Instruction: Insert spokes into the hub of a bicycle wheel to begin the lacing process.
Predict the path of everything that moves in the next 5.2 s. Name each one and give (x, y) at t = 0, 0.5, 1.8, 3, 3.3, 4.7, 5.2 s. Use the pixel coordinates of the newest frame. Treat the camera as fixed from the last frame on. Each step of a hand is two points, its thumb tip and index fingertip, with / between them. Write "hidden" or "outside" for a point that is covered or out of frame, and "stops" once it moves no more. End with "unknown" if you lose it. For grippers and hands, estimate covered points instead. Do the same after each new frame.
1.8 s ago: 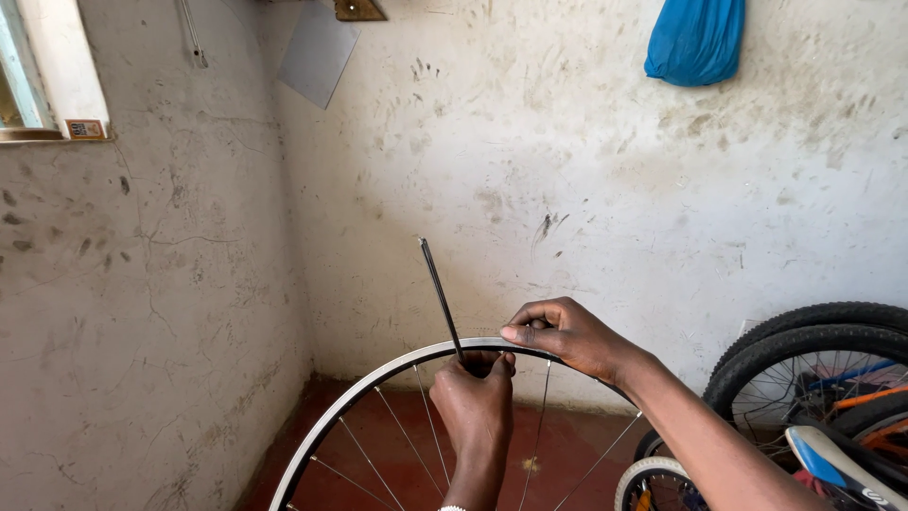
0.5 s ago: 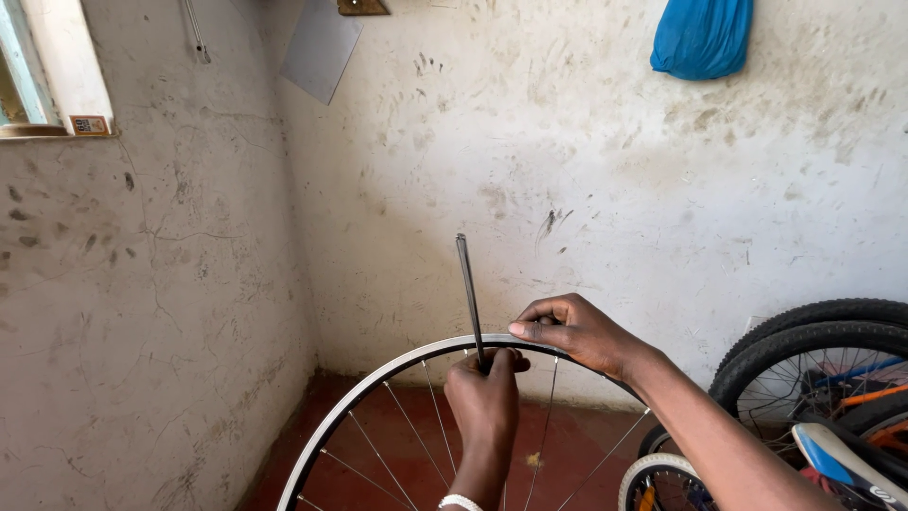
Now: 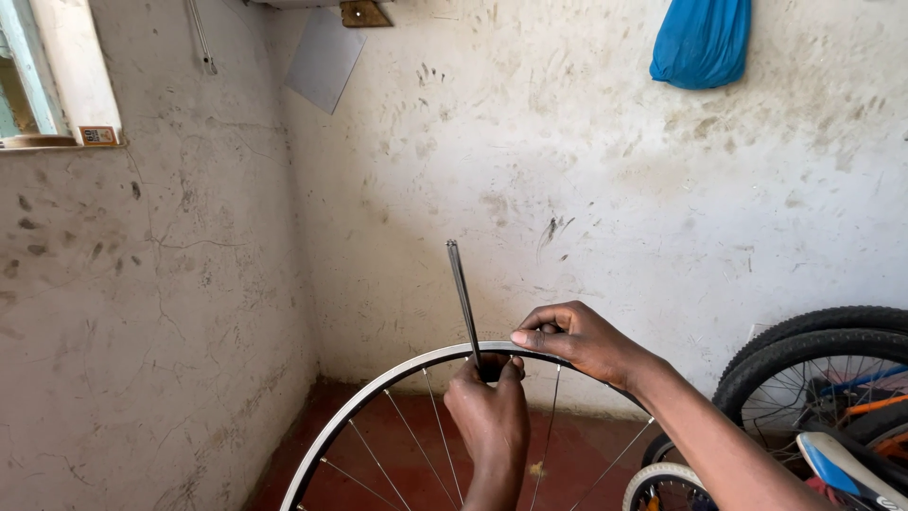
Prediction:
silver-rimmed bicycle wheel without tire: (499, 450) (500, 453) (500, 452) (503, 451) (499, 451) (503, 478) (507, 472)
bundle of metal spokes: (467, 312) (459, 321) (466, 318) (485, 323) (461, 319) hidden (394, 473)
right hand: (512, 338)/(510, 348) (511, 336)/(509, 347) (512, 336)/(510, 360) (517, 338)/(514, 349) (515, 337)/(513, 350) (521, 299)/(520, 301) (541, 288)/(542, 287)

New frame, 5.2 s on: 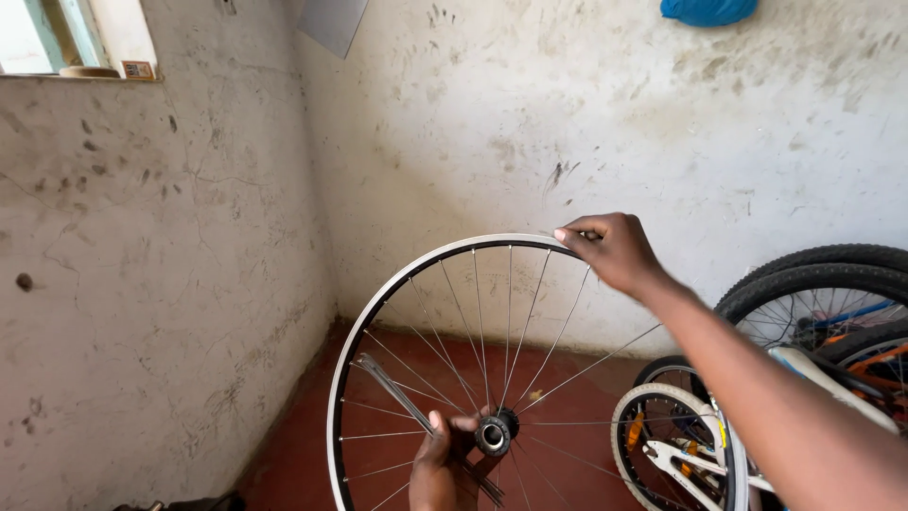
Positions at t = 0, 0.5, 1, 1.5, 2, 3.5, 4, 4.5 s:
silver-rimmed bicycle wheel without tire: (518, 409) (518, 392) (498, 377) (507, 378) (512, 386) (504, 396) stops
bundle of metal spokes: (411, 409) (403, 406) (400, 376) (398, 383) (389, 430) (421, 403) (420, 402) (417, 396)
left hand: (432, 415)/(473, 428) (444, 427)/(484, 405) (440, 402)/(478, 403) (437, 410)/(479, 403) (424, 433)/(461, 420) (451, 403)/(481, 378) (449, 405)/(484, 384) (432, 405)/(488, 391)
right hand: (556, 236)/(557, 236) (478, 450)/(487, 413) (495, 399)/(478, 406) (497, 395)/(491, 411) (502, 390)/(498, 410) (479, 460)/(468, 446) (479, 454)/(483, 462) (470, 447)/(486, 442)

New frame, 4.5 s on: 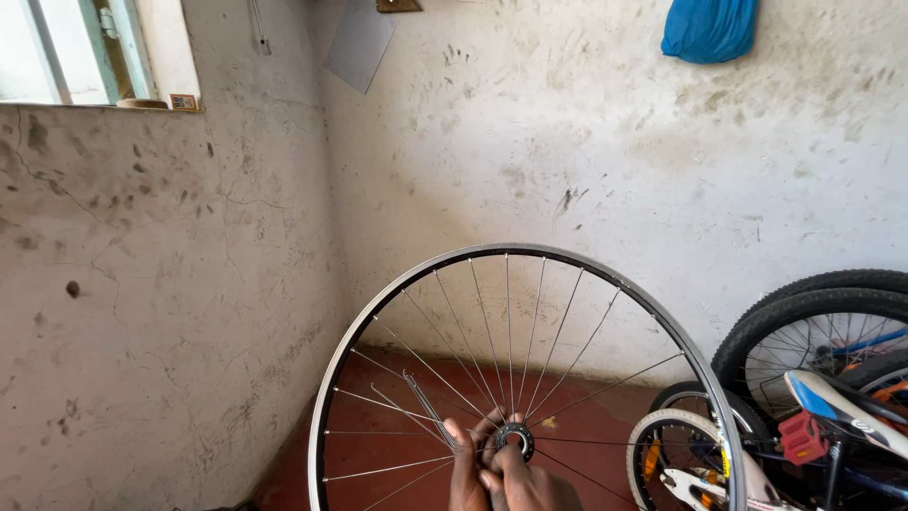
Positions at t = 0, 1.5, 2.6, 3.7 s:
left hand: (447, 428)/(503, 415) (479, 426)/(492, 427) (472, 434)/(492, 419) (473, 433)/(493, 416)
right hand: (486, 473)/(501, 469) (514, 450)/(480, 432) (524, 409)/(524, 415) (527, 414)/(531, 421)

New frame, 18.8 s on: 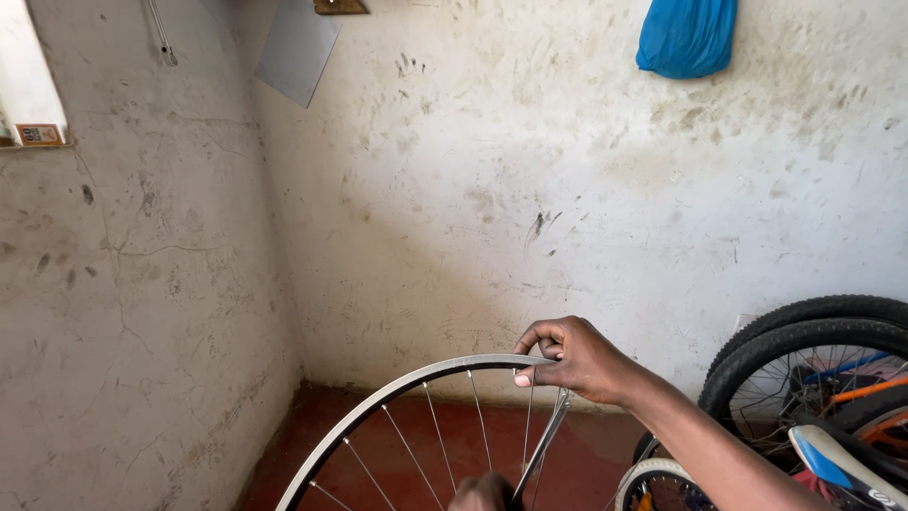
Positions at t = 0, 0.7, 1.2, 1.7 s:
bundle of metal spokes: (542, 446) (477, 354) stops
left hand: (520, 498)/(511, 501) (503, 391)/(520, 380) (505, 384)/(519, 374) (505, 384)/(519, 373)

